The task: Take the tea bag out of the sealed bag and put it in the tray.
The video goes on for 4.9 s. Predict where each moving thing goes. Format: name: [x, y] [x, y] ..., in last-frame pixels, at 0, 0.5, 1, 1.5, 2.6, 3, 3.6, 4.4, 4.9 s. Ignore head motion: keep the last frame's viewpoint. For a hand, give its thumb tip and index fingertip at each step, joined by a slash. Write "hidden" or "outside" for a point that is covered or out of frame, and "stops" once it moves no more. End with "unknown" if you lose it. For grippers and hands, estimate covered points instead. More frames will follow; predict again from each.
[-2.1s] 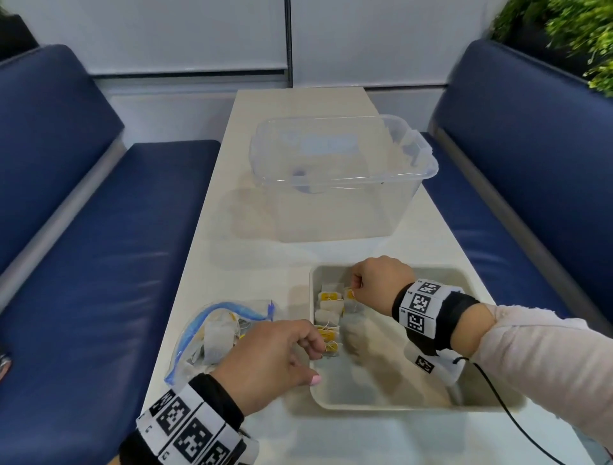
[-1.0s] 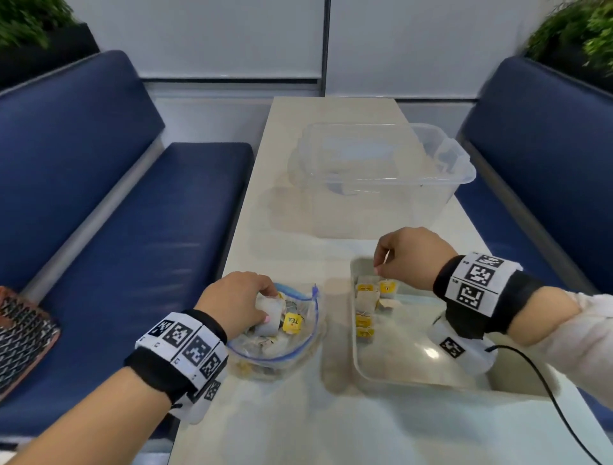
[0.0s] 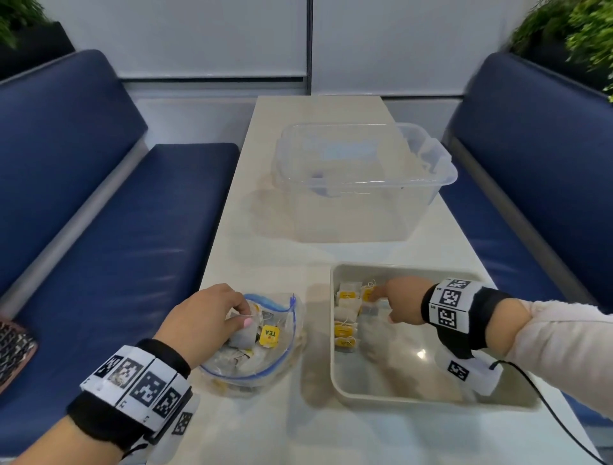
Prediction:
tea bag with dangling yellow tag: [244, 331] [247, 303] [307, 280] [377, 284] [418, 318] [391, 316] [376, 312] [372, 308] [370, 306]
left hand: [255, 309]/[252, 311] [251, 279]/[247, 289] [307, 252]/[313, 255] [378, 283]/[395, 253] [363, 325]/[358, 319] [356, 314]/[358, 308] [363, 293]/[367, 292] [357, 300]/[365, 299] [340, 283]/[365, 251]
right hand: [390, 313]/[368, 294] [385, 321]/[370, 311] [380, 321]/[369, 309] [389, 328]/[380, 304] [416, 307]/[413, 305] [399, 311]/[398, 311] [383, 308]/[382, 305] [396, 320]/[374, 319] [392, 320]/[370, 313]

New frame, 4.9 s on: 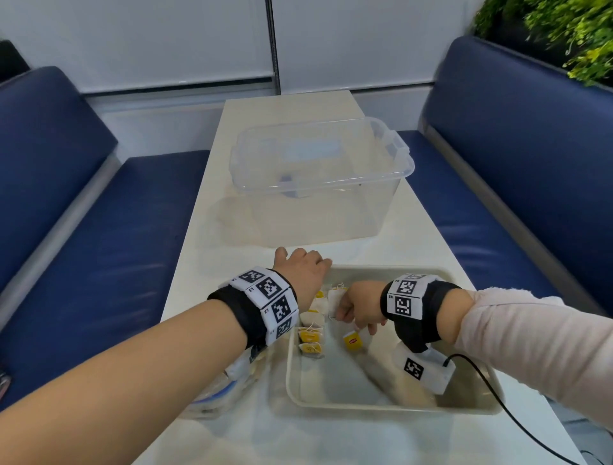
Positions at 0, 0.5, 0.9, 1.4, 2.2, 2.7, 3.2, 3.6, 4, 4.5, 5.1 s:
tea bag with dangling yellow tag: [337, 309] [333, 310] [327, 320] stops
tea bag with yellow tag: hidden hidden hidden hidden hidden hidden [157, 329] [182, 311] [197, 300] [191, 287] [259, 291]
tea bag with yellow tag: hidden hidden hidden hidden [191, 348] [160, 329] [146, 314] [152, 308] [170, 304] [177, 289] [184, 291]
left hand: [302, 289]/[327, 253] [301, 284]/[323, 244] [213, 295]/[227, 270] [184, 365]/[196, 327] [180, 368]/[190, 329] [168, 330]/[168, 290] [161, 310]/[195, 294] [163, 305]/[200, 285] [182, 302]/[210, 283] [165, 267]/[219, 264] [194, 278]/[208, 274]
right hand: [359, 321]/[338, 315] [356, 323]/[333, 320] [346, 320]/[337, 319] [217, 340]/[215, 340] [203, 336]/[209, 326] [179, 328]/[178, 316] [143, 299]/[174, 284] [200, 323]/[191, 295] [212, 297]/[209, 288] [208, 271]/[210, 271] [268, 273]/[272, 269]

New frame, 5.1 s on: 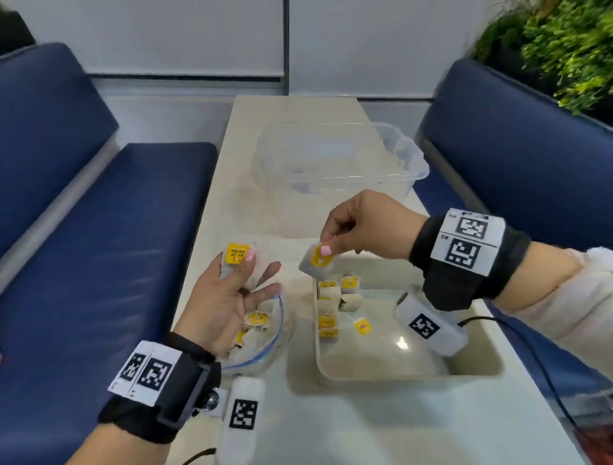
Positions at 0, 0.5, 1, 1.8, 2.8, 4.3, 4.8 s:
tea bag with yellow tag: [317, 261] [361, 319] [353, 309] stops
tea bag with yellow tag: [237, 261] [222, 280] [233, 275] [275, 274] [349, 282] [355, 317] [356, 321]
tea bag with yellow tag: hidden hidden hidden hidden [261, 276] [278, 281] [299, 276]
left hand: [249, 249]/[256, 248] [233, 267]/[245, 268] [247, 262]/[253, 264] [297, 279]/[298, 261] [257, 271]/[268, 257] [281, 283]/[288, 261] [288, 274]/[308, 261]
right hand: [315, 250]/[320, 246] [367, 306]/[366, 311] [359, 299]/[361, 302] [271, 273]/[273, 258] [357, 273]/[351, 270] [354, 314]/[358, 302] [320, 264]/[282, 242]

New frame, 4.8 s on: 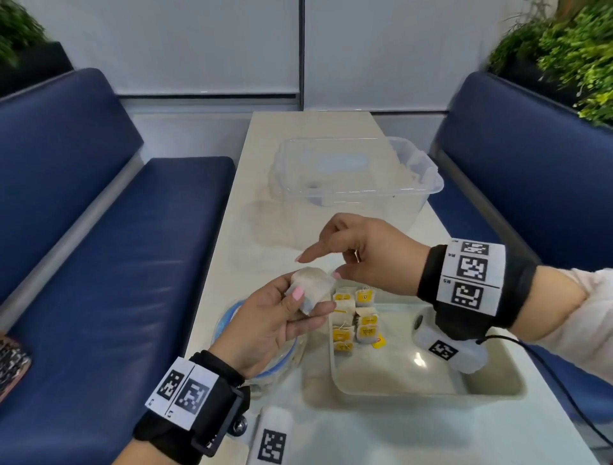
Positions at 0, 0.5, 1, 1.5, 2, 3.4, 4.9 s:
tea bag with yellow tag: [311, 289] [309, 294] [310, 272] [369, 317] [368, 340] [370, 346] [370, 346]
tea bag with yellow tag: hidden hidden [308, 299] [287, 304] [290, 309] [326, 290] [343, 263]
left hand: [301, 286]/[320, 274] [301, 284]/[319, 275] [284, 278]/[315, 281] [275, 296]/[283, 309] [280, 302]/[300, 300] [316, 272]/[338, 281] [340, 262]/[331, 262]
right hand: [332, 277]/[296, 255] [318, 286]/[302, 280] [318, 262]/[316, 256] [371, 307]/[369, 303] [368, 333]/[366, 329] [332, 276]/[332, 273] [336, 260]/[347, 258]

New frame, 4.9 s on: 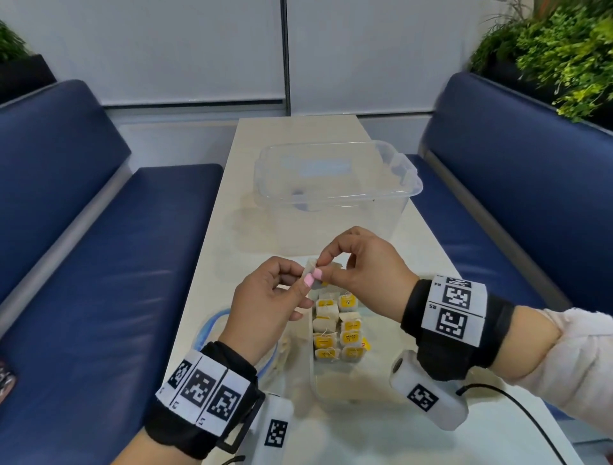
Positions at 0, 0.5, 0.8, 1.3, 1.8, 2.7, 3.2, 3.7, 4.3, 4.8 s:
tea bag with yellow tag: [316, 271] [324, 274] [319, 268] [317, 264] [320, 266] [369, 299] [366, 302] stops
left hand: [314, 271]/[305, 271] [312, 272]/[312, 276] [306, 267]/[305, 268] [297, 264]/[295, 263] [310, 266]/[316, 271] [323, 375]/[323, 352] [324, 374]/[325, 354] [324, 377]/[325, 356] [294, 337]/[300, 329] [231, 346]/[250, 333]
right hand: [309, 268]/[318, 267] [304, 279]/[308, 277] [305, 277]/[320, 275] [320, 263]/[328, 263] [323, 257]/[326, 248] [379, 285]/[377, 289] [378, 288]/[373, 293] [384, 311]/[370, 311] [389, 317]/[373, 316] [286, 312]/[287, 306]

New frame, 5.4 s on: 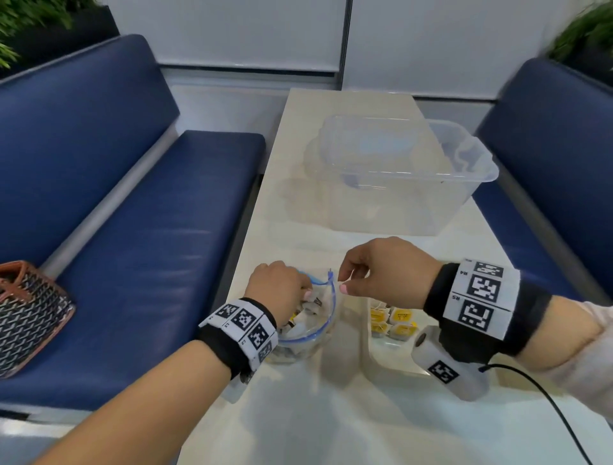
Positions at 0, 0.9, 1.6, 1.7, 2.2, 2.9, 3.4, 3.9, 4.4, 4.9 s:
tea bag with yellow tag: hidden hidden [300, 292] [304, 286] [371, 257] [431, 291] [422, 293] [422, 291] [459, 287] [459, 287]
tea bag with yellow tag: hidden [256, 297] [255, 281] [257, 278] [294, 267] [342, 299] [340, 303] [353, 295] [389, 289] [411, 268]
left hand: [305, 280]/[313, 282] [247, 284]/[253, 292] [248, 270]/[254, 272] [250, 268]/[256, 267] [297, 258]/[301, 259] [336, 285]/[344, 287] [333, 291]/[342, 289] [350, 277]/[351, 283] [388, 269]/[379, 245] [429, 276]/[405, 253]
right hand: [335, 281]/[338, 280] [284, 316]/[296, 307] [305, 273]/[297, 275] [309, 266]/[299, 269] [375, 253]/[373, 251] [440, 278]/[437, 283] [429, 276]/[428, 281] [431, 276]/[426, 279] [396, 278]/[380, 257] [405, 256]/[406, 250]

